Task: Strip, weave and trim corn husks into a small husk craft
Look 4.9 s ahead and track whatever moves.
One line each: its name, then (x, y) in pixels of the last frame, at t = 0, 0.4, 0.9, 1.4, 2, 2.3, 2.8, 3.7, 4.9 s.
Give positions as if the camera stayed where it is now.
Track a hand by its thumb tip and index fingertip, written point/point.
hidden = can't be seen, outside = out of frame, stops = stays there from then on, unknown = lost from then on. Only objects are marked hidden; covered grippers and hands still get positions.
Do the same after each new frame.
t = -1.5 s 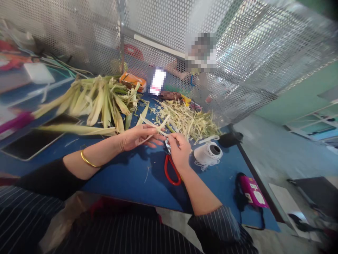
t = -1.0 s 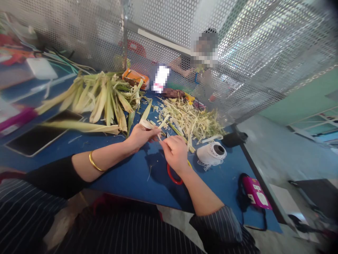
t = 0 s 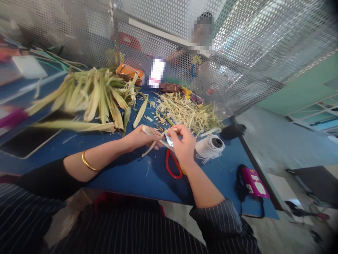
woven corn husk cross: (158, 138) (157, 137) (157, 134) (158, 135) (154, 147) (153, 149) (159, 132) (160, 140) (160, 136)
left hand: (164, 137)/(164, 139) (162, 135)/(165, 133) (161, 133)/(165, 132) (162, 131)/(162, 137) (155, 146)/(156, 153) (157, 148)/(157, 152) (160, 133)/(164, 128) (166, 138)/(167, 141) (163, 135)/(164, 134)
right hand: (171, 130)/(170, 131) (159, 140)/(156, 140) (160, 139)/(158, 139) (160, 138)/(157, 138) (154, 142)/(154, 137) (156, 141)/(156, 144) (164, 136)/(163, 133) (164, 134)/(160, 134) (163, 135)/(160, 137)

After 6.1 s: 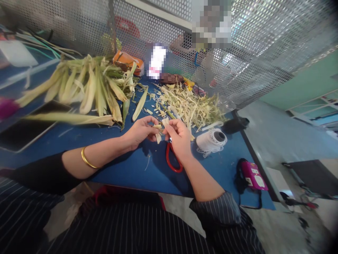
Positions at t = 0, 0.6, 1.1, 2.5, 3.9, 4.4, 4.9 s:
woven corn husk cross: (160, 128) (159, 128) (160, 129) (160, 129) (165, 148) (161, 132) (158, 124)
left hand: (162, 131)/(158, 126) (161, 129)/(157, 125) (162, 129)/(157, 125) (162, 133)/(159, 125) (169, 151)/(163, 154) (168, 134)/(163, 137) (160, 124)/(162, 126)
right hand: (167, 125)/(167, 126) (164, 131)/(160, 126) (165, 128)/(164, 129) (164, 129)/(162, 128) (171, 123)/(171, 128) (165, 126)/(166, 130) (163, 132)/(160, 125)

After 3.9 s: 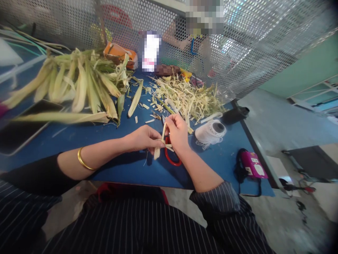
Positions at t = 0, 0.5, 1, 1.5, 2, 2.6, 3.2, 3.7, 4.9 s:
woven corn husk cross: (162, 143) (157, 126) (154, 118) (156, 118) (153, 115) (155, 120) (156, 125) (158, 124) (158, 132)
left hand: (167, 145)/(160, 149) (164, 128)/(160, 131) (156, 118)/(158, 120) (161, 123)/(159, 125) (156, 116)/(155, 118) (158, 118)/(154, 120) (162, 124)/(159, 127) (161, 121)/(158, 129) (162, 131)/(157, 137)
right hand: (167, 117)/(168, 122) (161, 120)/(163, 124) (160, 126)/(156, 119) (156, 130)/(153, 130) (157, 125)/(162, 120) (160, 123)/(162, 134) (161, 119)/(162, 124) (166, 115)/(164, 124) (163, 120)/(162, 124)

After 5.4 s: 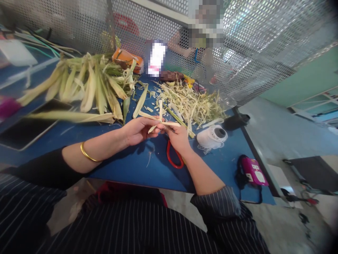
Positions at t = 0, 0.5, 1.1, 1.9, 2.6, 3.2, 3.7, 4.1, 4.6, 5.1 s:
woven corn husk cross: (160, 122) (161, 116) (160, 122) (160, 123) (159, 122) (159, 124) (158, 116) (149, 128) (147, 132) (143, 131)
long thin husk strip: hidden hidden hidden hidden hidden hidden hidden (190, 124) (196, 108) (199, 87)
left hand: (159, 124)/(161, 120) (153, 119)/(157, 119) (159, 122)/(161, 123) (160, 124)/(160, 125) (162, 121)/(163, 123) (164, 124)/(162, 126) (157, 120)/(157, 115) (139, 126)/(151, 127) (151, 129)/(157, 130) (177, 122)/(176, 121)
right hand: (160, 126)/(158, 128) (164, 124)/(161, 128) (163, 125)/(160, 128) (162, 124)/(159, 128) (166, 123)/(165, 123) (164, 123)/(164, 126) (194, 113)/(192, 110) (190, 118)/(188, 116) (193, 123)/(193, 117) (188, 117)/(191, 109)

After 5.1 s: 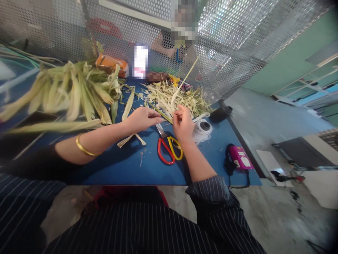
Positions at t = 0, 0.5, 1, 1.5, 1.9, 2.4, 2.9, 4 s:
long thin husk strip: (181, 86) (163, 118) (199, 99) hidden hidden hidden hidden hidden
wide pale husk piece: hidden hidden hidden (161, 106) (170, 97) (151, 102) (152, 106) (151, 106)
short whitish husk strip: (201, 116) (201, 116) (201, 116) (201, 116) (201, 116) (201, 116) (201, 116) (213, 109)
left hand: (163, 121)/(163, 120) (160, 111)/(157, 114) (148, 97)/(147, 98) (149, 100)/(148, 98) (150, 101)/(150, 97) (152, 100)/(151, 104) (156, 105)/(154, 108) (155, 104)/(153, 107)
right hand: (174, 115)/(177, 107) (165, 116)/(163, 115) (182, 110)/(191, 103) (167, 109)/(164, 108) (172, 98)/(170, 98) (149, 110)/(152, 113) (155, 116)/(157, 119) (221, 101)/(216, 104)

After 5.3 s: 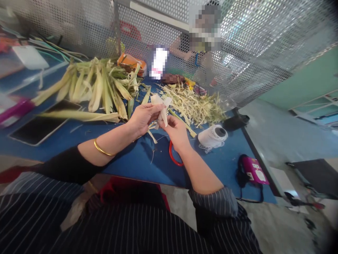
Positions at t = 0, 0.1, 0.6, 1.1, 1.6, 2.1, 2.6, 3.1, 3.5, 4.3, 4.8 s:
red and yellow scissors: (173, 151) (173, 151) (173, 151) (173, 151) (173, 151) (173, 151) (173, 151) (177, 140) (194, 132) (185, 118) (169, 136)
wide pale husk piece: (162, 106) (164, 108) (162, 108) (162, 113) (161, 114) (162, 113) (157, 110) (153, 106) (153, 105) (152, 104) (148, 101)
left hand: (165, 106)/(162, 109) (167, 108)/(165, 111) (166, 107)/(163, 108) (169, 112)/(165, 113) (168, 113)/(164, 115) (172, 115)/(165, 119) (168, 116)/(164, 118) (164, 110)/(157, 112) (164, 109)/(157, 111) (161, 105)/(156, 106) (153, 99)/(150, 101)
right hand: (159, 122)/(160, 123) (161, 121)/(161, 125) (167, 120)/(165, 122) (167, 122)/(163, 121) (162, 123)/(163, 125) (166, 121)/(166, 123) (170, 123)/(170, 126) (184, 150)/(184, 137) (183, 136)/(187, 128) (178, 118)/(179, 113) (161, 141)/(164, 134)

